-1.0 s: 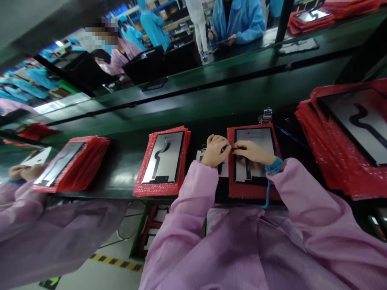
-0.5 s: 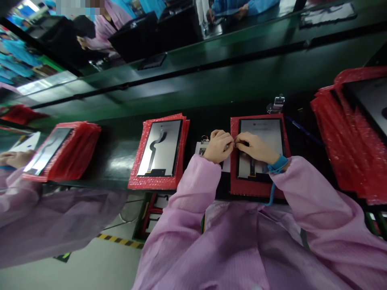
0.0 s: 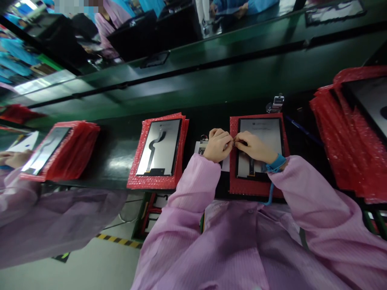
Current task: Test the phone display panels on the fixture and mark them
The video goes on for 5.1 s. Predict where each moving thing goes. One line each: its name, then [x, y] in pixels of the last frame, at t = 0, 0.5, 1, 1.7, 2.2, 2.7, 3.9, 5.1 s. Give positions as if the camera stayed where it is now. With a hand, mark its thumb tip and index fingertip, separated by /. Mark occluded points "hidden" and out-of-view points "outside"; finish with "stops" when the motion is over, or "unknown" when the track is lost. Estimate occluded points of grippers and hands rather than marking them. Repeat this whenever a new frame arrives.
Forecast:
display panel with black flex cable: [260, 149] [260, 149] [256, 149] [269, 143] [215, 137] [157, 145] [155, 149] [155, 149]
red bubble-wrap sleeve: [259, 156] [259, 156] [255, 158] [267, 149] [215, 141] [160, 150] [154, 153] [154, 153]
display panel with black flex cable: hidden hidden hidden hidden hidden hidden outside [293, 146]
red bubble-wrap sleeve: hidden hidden hidden hidden hidden hidden outside [279, 182]
left hand: [231, 140]/[231, 146] [230, 139]/[229, 145] [239, 144]/[232, 121] [246, 152]/[224, 127] [185, 143]/[182, 154] [137, 152]/[133, 156] [246, 185]/[248, 190] [259, 153]/[260, 150]
right hand: [235, 144]/[238, 146] [235, 143]/[237, 146] [277, 114]/[277, 116] [317, 93]/[307, 97] [273, 110]/[271, 108] [248, 131]/[246, 132] outside [328, 174]/[323, 163]

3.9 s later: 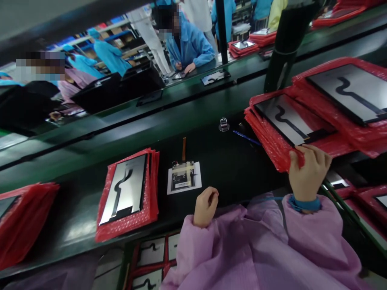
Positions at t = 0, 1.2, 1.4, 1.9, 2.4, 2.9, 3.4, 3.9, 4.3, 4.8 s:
display panel with black flex cable: [291, 119] [234, 151] [232, 158] [229, 157] [241, 156] [222, 160] [223, 159] [218, 159] [217, 161] [220, 162]
red bubble-wrap sleeve: [290, 131] [234, 181] [233, 178] [224, 174] [211, 162] [216, 165] [223, 169] [220, 165] stops
left hand: [217, 193]/[220, 197] [213, 163]/[218, 160] [205, 147]/[218, 153] [205, 151]/[203, 143] [205, 161]/[195, 150] [197, 153]/[197, 151] [200, 155]/[199, 147] [196, 155]/[197, 150] stops
right hand: [292, 151]/[293, 147] [257, 164]/[257, 157] [255, 167]/[256, 160] [249, 168]/[253, 166] [264, 177]/[262, 170] [239, 164]/[245, 165] [241, 166]/[247, 167] [232, 168]/[240, 167] [233, 169]/[237, 168] [242, 172]/[242, 166]

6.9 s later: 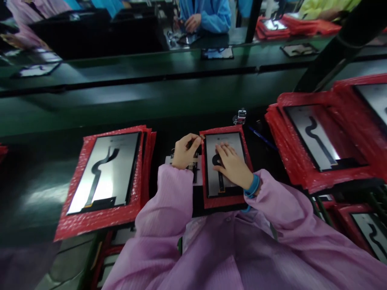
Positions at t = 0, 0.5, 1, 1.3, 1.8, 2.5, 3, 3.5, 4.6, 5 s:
orange test ribbon cable: [197, 140] [197, 142] [203, 152] [204, 153] [205, 154] [206, 154] [206, 154] [205, 154] [192, 147] [192, 147]
left hand: [200, 138]/[202, 142] [200, 140]/[202, 144] [204, 149]/[204, 154] [206, 152]/[204, 157] [206, 154]/[206, 158] [207, 155]/[206, 160] [208, 155]/[206, 160] [209, 157]/[209, 159] [192, 178]/[194, 169] [192, 179]/[196, 169]
right hand: [213, 167]/[214, 146] [209, 165]/[216, 136] [212, 153]/[213, 161] [214, 152]/[214, 163] [210, 157]/[211, 163] [210, 157]/[212, 163] [210, 158]/[213, 163] [209, 159]/[213, 164] [221, 143]/[218, 143] [226, 141]/[223, 139]

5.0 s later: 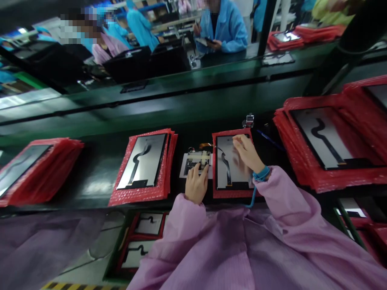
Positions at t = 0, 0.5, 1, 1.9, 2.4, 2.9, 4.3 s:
display panel with black flex cable: [233, 162] [234, 162] [235, 159] [205, 155] [208, 148] [216, 150] [218, 151]
clear protective film: hidden hidden hidden hidden [208, 149] [216, 150] [218, 151]
left hand: [204, 173]/[208, 165] [219, 181]/[221, 172] [218, 180]/[218, 173] [196, 150]/[197, 137] [208, 172]/[187, 160] [197, 157]/[208, 148] [189, 159]/[207, 152]
right hand: [234, 140]/[232, 140] [249, 173]/[250, 165] [251, 169]/[251, 158] [218, 173]/[216, 162] [215, 174]/[216, 156] [200, 173]/[210, 131] [255, 123]/[252, 127]

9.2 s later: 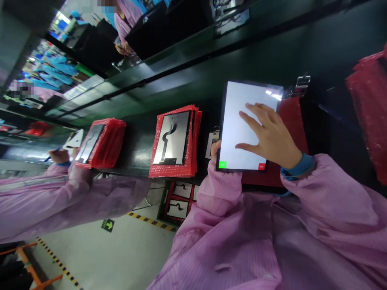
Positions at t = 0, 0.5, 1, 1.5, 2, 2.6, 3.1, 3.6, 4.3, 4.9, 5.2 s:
display panel with black flex cable: hidden hidden [261, 130] [267, 129] [266, 128] [297, 139] [273, 140] stops
orange test ribbon cable: hidden hidden [235, 113] [235, 113] [235, 113] [235, 113] [235, 113] [240, 122] [243, 133] [243, 133] [234, 110]
clear protective film: [252, 126] [257, 128] [262, 130] hidden hidden hidden hidden hidden hidden hidden hidden
right hand: [233, 148]/[234, 117] [264, 118]/[256, 103] [275, 112]/[258, 97] [272, 112]/[258, 101] [284, 113]/[258, 105] [316, 135]/[326, 113] [294, 136]/[293, 118] [249, 133]/[244, 134] [248, 137]/[250, 140] [247, 137]/[249, 140] [258, 120]/[257, 129]

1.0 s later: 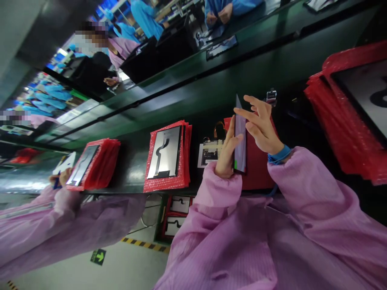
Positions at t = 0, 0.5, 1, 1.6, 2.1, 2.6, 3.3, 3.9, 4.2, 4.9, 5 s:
display panel with black flex cable: [240, 137] [244, 136] [243, 135] [273, 142] [256, 145] [253, 146] [253, 146] [253, 146] [253, 146] [253, 144] [252, 144]
red bubble-wrap sleeve: [254, 155] [254, 155] [254, 155] [254, 155] [254, 155] [254, 155] [254, 155] [254, 155] [254, 155] [255, 149] [256, 147]
orange test ribbon cable: [218, 126] [218, 126] [218, 126] [218, 126] [218, 126] [222, 132] [227, 141] [227, 141] [216, 122] stops
left hand: [239, 134]/[239, 117] [221, 161]/[219, 155] [222, 164]/[225, 154] [239, 173]/[235, 156] [236, 171]/[238, 157] [222, 134]/[225, 131] [228, 144]/[228, 148] [229, 143]/[229, 148] [208, 129]/[207, 120] [244, 173]/[234, 155] [243, 173]/[229, 155]
right hand: [246, 122]/[232, 111] [243, 123]/[233, 114] [250, 123]/[234, 117] [283, 137]/[289, 119] [271, 140]/[269, 124] [232, 140]/[229, 142] [233, 144]/[234, 147] [232, 144]/[234, 147] [238, 129]/[239, 137] [270, 107]/[263, 106] [272, 101]/[266, 100]

